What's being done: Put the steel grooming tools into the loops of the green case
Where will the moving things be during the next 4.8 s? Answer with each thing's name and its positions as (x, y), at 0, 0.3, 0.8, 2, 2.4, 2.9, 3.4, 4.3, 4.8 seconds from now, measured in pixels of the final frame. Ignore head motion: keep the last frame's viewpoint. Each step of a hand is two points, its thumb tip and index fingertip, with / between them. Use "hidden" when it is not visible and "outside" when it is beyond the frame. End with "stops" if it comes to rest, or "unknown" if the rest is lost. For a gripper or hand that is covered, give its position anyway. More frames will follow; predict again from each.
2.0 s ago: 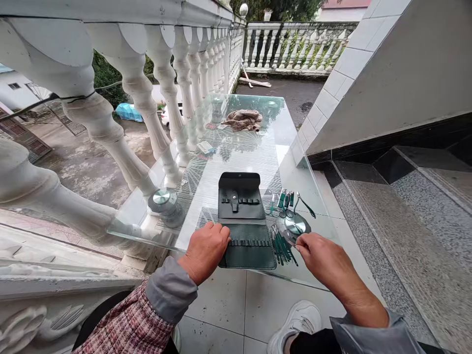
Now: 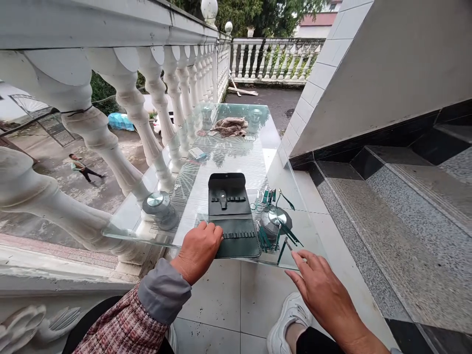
green-handled steel nail file: (290, 248) (293, 251) (291, 241) (232, 223) (243, 221) (240, 225) (239, 224) (239, 224) (235, 223)
left hand: (217, 236)/(214, 242) (219, 236)/(216, 243) (220, 241)/(218, 244) (228, 234)/(223, 241) (231, 253)/(227, 236) (232, 252)/(229, 231) (232, 252)/(229, 231) (232, 252)/(230, 231) (233, 254)/(224, 226)
right hand: (288, 270)/(291, 254) (299, 269)/(292, 257) (305, 259)/(292, 243) (238, 212)/(241, 210) (245, 210)/(245, 203) (241, 213)/(238, 208) (238, 214)/(235, 208) (239, 212)/(237, 210) (236, 208)/(236, 205)

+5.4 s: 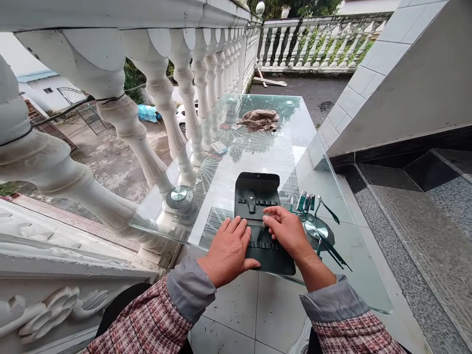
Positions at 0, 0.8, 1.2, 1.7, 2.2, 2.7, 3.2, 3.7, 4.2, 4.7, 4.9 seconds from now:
green-handled steel nail file: (262, 231) (263, 232) (260, 229) (248, 234) (246, 236) (247, 237) (245, 242) (247, 248) stops
left hand: (260, 267)/(250, 230) (256, 267)/(249, 227) (247, 267)/(245, 231) (247, 266)/(244, 234) (247, 265)/(244, 232) (246, 267)/(244, 234) (248, 266)/(245, 235) (247, 267)/(243, 237) (254, 280)/(252, 237) (253, 261)/(251, 252) (249, 258)/(249, 251)
right hand: (263, 216)/(262, 213) (265, 218)/(263, 214) (261, 215)/(259, 211) (250, 219)/(247, 214) (247, 221)/(243, 215) (248, 219)/(244, 218) (243, 224)/(240, 226) (259, 219)/(253, 214) (285, 238)/(279, 234) (303, 237)/(299, 235) (329, 252)/(328, 251)

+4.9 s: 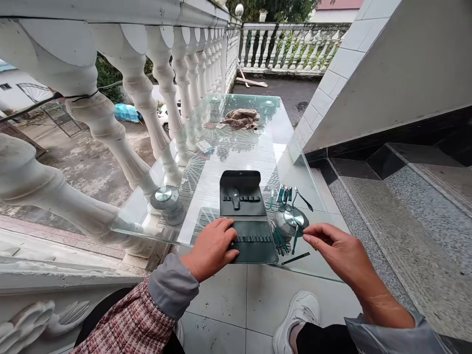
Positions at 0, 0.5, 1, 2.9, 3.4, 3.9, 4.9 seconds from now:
slim green steel grooming tool: (306, 240) (306, 240) (306, 240) (305, 229) (305, 227) (263, 233) (232, 222)
thin dark green grooming stick: (296, 259) (296, 261) (293, 246) stops
right hand: (302, 237)/(302, 237) (300, 252)/(298, 257) (316, 229)/(313, 229) (310, 231)/(310, 236) (303, 227)/(301, 229) (259, 230)/(259, 221) (235, 216)/(236, 219)

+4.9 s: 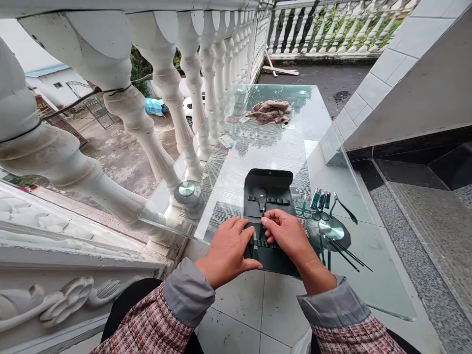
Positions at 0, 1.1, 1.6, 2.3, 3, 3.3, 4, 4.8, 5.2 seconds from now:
slim green steel grooming tool: (262, 226) (257, 231) (257, 233) (257, 232) (259, 220) (265, 223) (258, 234) (257, 239) (259, 247)
right hand: (262, 218)/(262, 221) (267, 222)/(258, 221) (259, 220)/(260, 224) (261, 214)/(262, 223) (265, 206)/(266, 216) (270, 207)/(272, 216) (261, 218)/(262, 225) (263, 228)/(258, 230) (264, 231)/(261, 236)

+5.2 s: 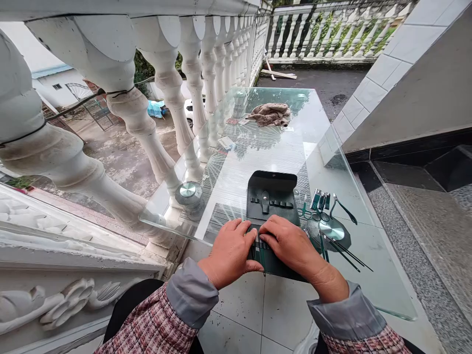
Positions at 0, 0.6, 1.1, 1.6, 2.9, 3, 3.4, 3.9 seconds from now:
left hand: (263, 274)/(258, 237) (262, 273)/(258, 237) (262, 273)/(258, 237) (264, 271)/(257, 234) (260, 259)/(256, 236) (260, 258)/(256, 236) (259, 256)/(257, 235) (256, 249)/(257, 235)
right hand: (265, 232)/(263, 237) (268, 275)/(267, 253) (264, 271)/(264, 248) (266, 266)/(261, 232) (264, 262)/(262, 230) (264, 262)/(264, 229) (265, 258)/(261, 230) (275, 252)/(264, 230)

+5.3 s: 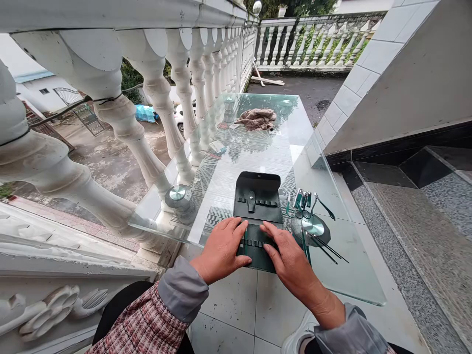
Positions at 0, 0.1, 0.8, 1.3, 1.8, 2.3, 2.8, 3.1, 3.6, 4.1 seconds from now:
left hand: (248, 260)/(250, 225) (249, 263)/(250, 222) (244, 280)/(247, 226) (244, 280)/(249, 226) (244, 279)/(248, 226) (254, 279)/(251, 227) (251, 267)/(251, 232) stops
right hand: (269, 245)/(262, 223) (264, 244)/(257, 221) (254, 245)/(246, 222) (254, 246)/(246, 222) (253, 246)/(245, 222) (280, 229)/(288, 206) (305, 238)/(305, 221) (303, 242)/(296, 223) (306, 239)/(297, 223) (309, 241)/(299, 227)

